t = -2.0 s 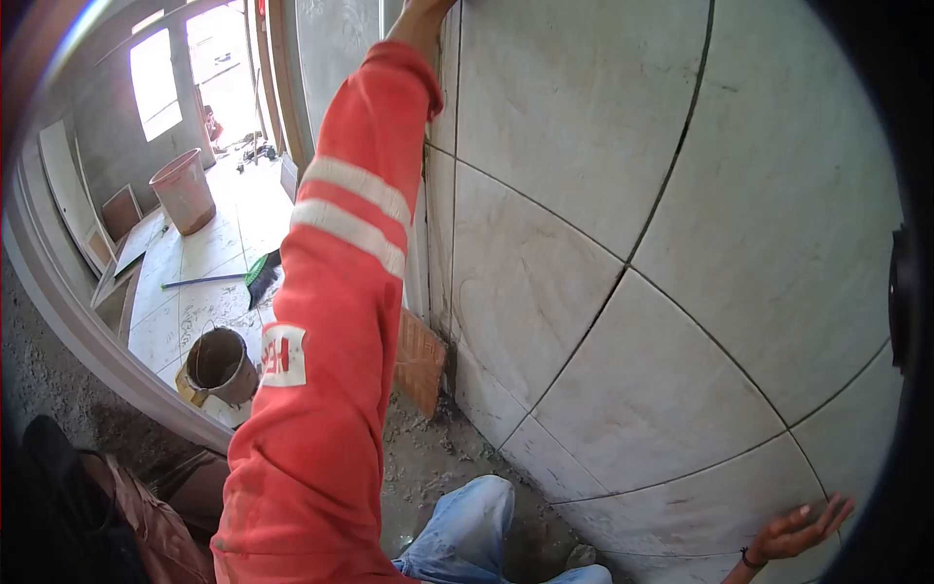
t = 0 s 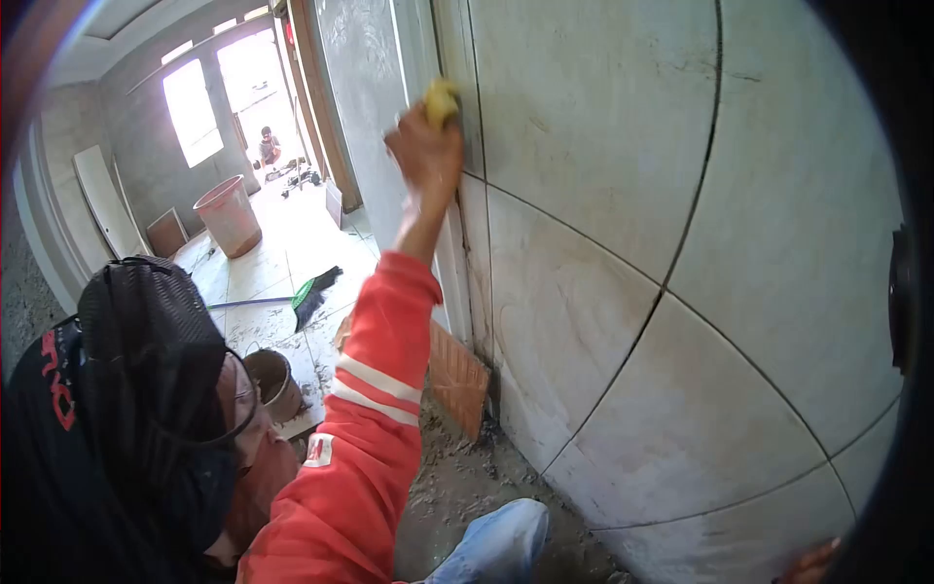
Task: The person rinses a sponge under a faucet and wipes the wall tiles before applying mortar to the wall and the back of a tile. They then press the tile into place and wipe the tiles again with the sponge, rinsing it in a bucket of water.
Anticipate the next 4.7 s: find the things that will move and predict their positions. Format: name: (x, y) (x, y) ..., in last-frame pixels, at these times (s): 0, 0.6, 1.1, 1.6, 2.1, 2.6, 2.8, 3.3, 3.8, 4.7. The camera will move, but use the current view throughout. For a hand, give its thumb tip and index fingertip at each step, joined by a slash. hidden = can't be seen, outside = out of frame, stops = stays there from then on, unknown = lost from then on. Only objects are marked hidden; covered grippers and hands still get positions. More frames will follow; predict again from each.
yellow sponge: (441, 104) outside (422, 35) (432, 86) (458, 319) (448, 138) (485, 258) (403, 102) (516, 428) hidden
left hand: (448, 114)/(435, 107) outside/(411, 5) unknown

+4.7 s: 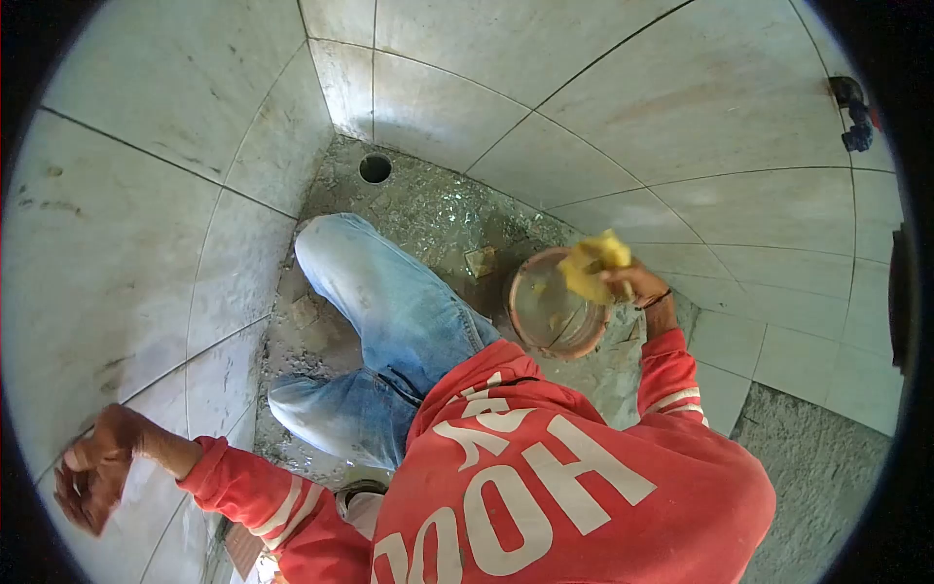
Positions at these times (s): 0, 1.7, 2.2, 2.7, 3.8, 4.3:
yellow sponge: (594, 269) (605, 285) hidden hidden hidden (188, 90)
left hand: (62, 455)/(64, 490) (57, 446)/(54, 464) unknown

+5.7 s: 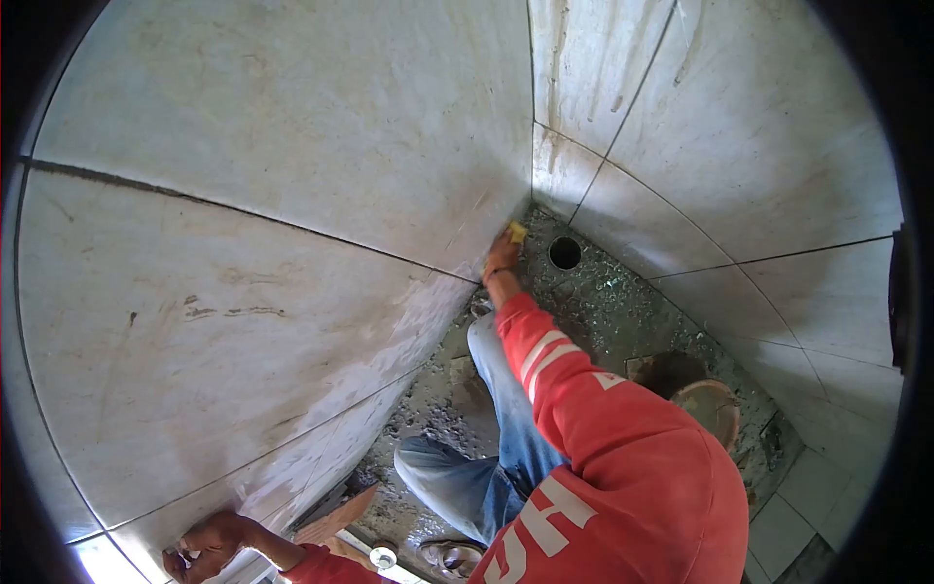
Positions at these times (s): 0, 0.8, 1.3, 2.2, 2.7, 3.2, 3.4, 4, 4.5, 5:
yellow sponge: (515, 234) (444, 286) (453, 332) (394, 428) (366, 494) (352, 471) (368, 443) (408, 386) (417, 378) (411, 377)
left hand: (162, 527)/(154, 537) (174, 541)/(169, 552) (179, 538)/(165, 549) (356, 512)/(335, 502) (363, 484)/(364, 483) (342, 472)/(350, 457) (360, 448)/(366, 442) (397, 393)/(407, 384) (407, 386)/(414, 373) (399, 386)/(409, 375)
right hand: (509, 221)/(503, 225) (437, 286)/(460, 271) (447, 316)/(442, 311) (389, 430)/(380, 418) (197, 490)/(166, 477) (153, 508)/(114, 508) (151, 498)/(110, 488) (164, 500)/(114, 489) (171, 503)/(123, 499) (168, 506)/(120, 492)

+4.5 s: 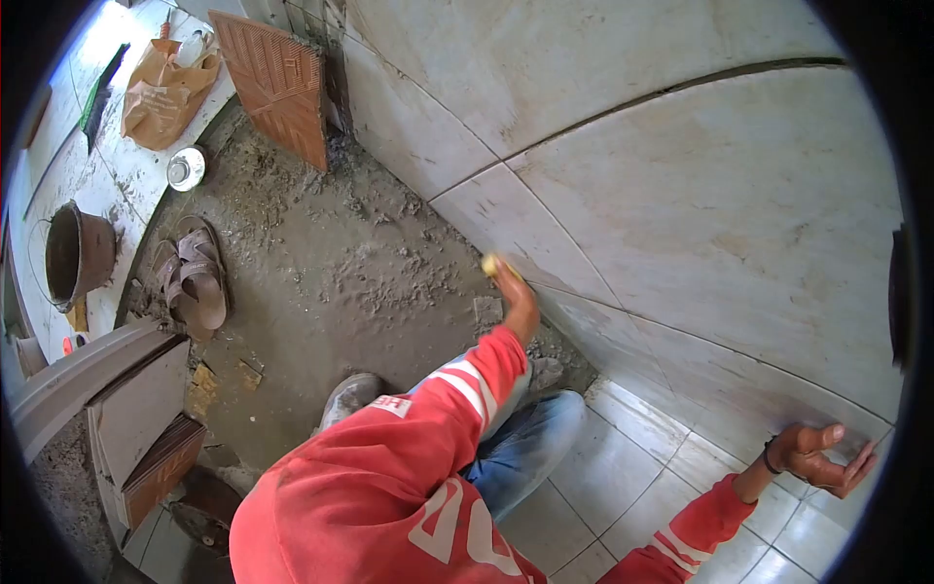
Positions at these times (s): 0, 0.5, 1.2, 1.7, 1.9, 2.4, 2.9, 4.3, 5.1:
yellow sponge: (490, 264) (512, 274) (492, 226) (449, 1) hidden (413, 14) (627, 340) (279, 110) (307, 14)
ceramic tile with terracotta back: (276, 88) (276, 88) (276, 88) (276, 88) (276, 88) (276, 88) (276, 88) (228, 168) (233, 181)
left hand: (489, 257)/(489, 256) (510, 264)/(503, 262) (514, 226)/(480, 209) (512, 12)/outside unknown
right hand: (846, 425)/(870, 437) (846, 432)/(870, 433) (849, 444)/(868, 441) unknown

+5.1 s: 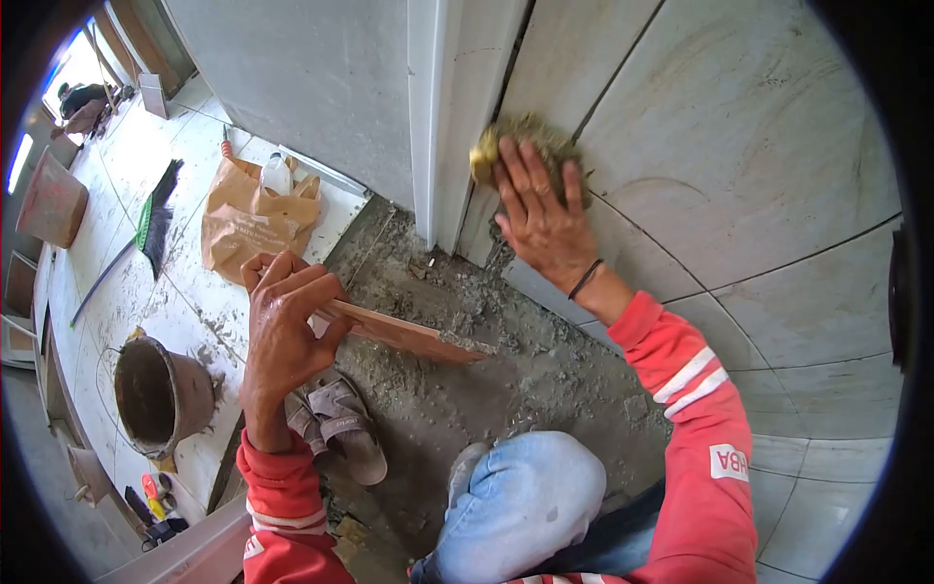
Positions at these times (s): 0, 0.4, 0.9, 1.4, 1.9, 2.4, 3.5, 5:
yellow sponge: (518, 153) (466, 261) (486, 251) (472, 254) (472, 273) (497, 292) hidden hidden
left hand: (343, 323)/(334, 305) (351, 307)/(335, 284) (344, 324)/(332, 305) (342, 335)/(332, 320) (346, 331)/(332, 316) (341, 328)/(328, 309) (346, 333)/(329, 316) (351, 322)/(332, 303)
right hand: (504, 214)/(502, 163) (494, 277)/(472, 252) (519, 265)/(497, 234) (506, 274)/(484, 245) (498, 295)/(482, 269) (511, 309)/(498, 281) (495, 309)/(496, 298) unknown

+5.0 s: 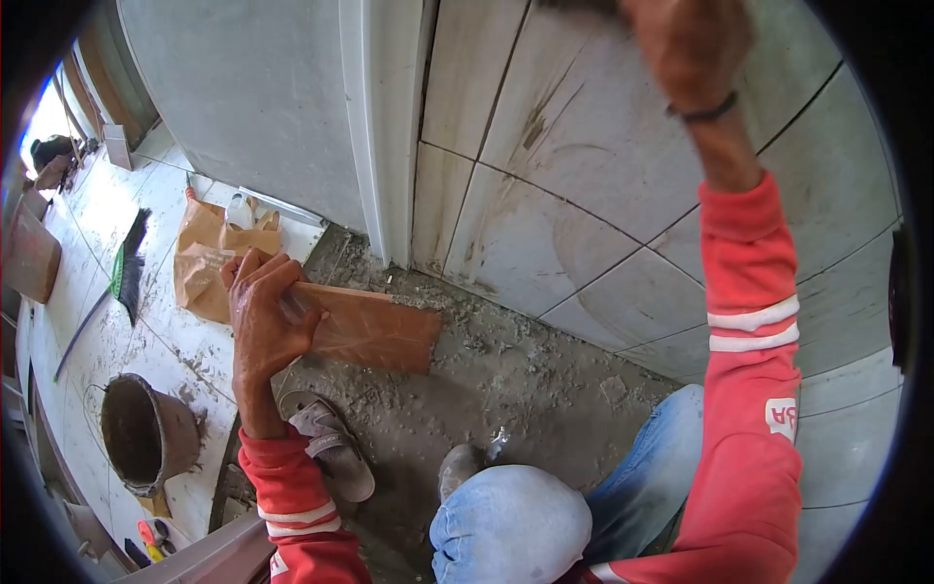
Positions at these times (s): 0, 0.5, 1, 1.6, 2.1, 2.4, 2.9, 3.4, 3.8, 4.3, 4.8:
yellow sponge: hidden (455, 129) outside (671, 339) (752, 441) (742, 552) outside outside outside (638, 582) (631, 581)
ceramic tile with terracotta back: (362, 327) (360, 311) (365, 306) (372, 291) (356, 237) (406, 275) (683, 361) (772, 472) (752, 478) (747, 482) (755, 508)
left hand: (314, 312)/(295, 293) (323, 281)/(308, 247) (340, 268)/(315, 235) (358, 236)/(339, 205) (320, 175)/(311, 148) (391, 195)/(382, 173) (718, 317)/(732, 304) (777, 454)/(789, 437) (762, 465)/(768, 446) (761, 464)/(769, 448) (768, 497)/(778, 493)
right hand: outside (512, 115)/(503, 100) unknown

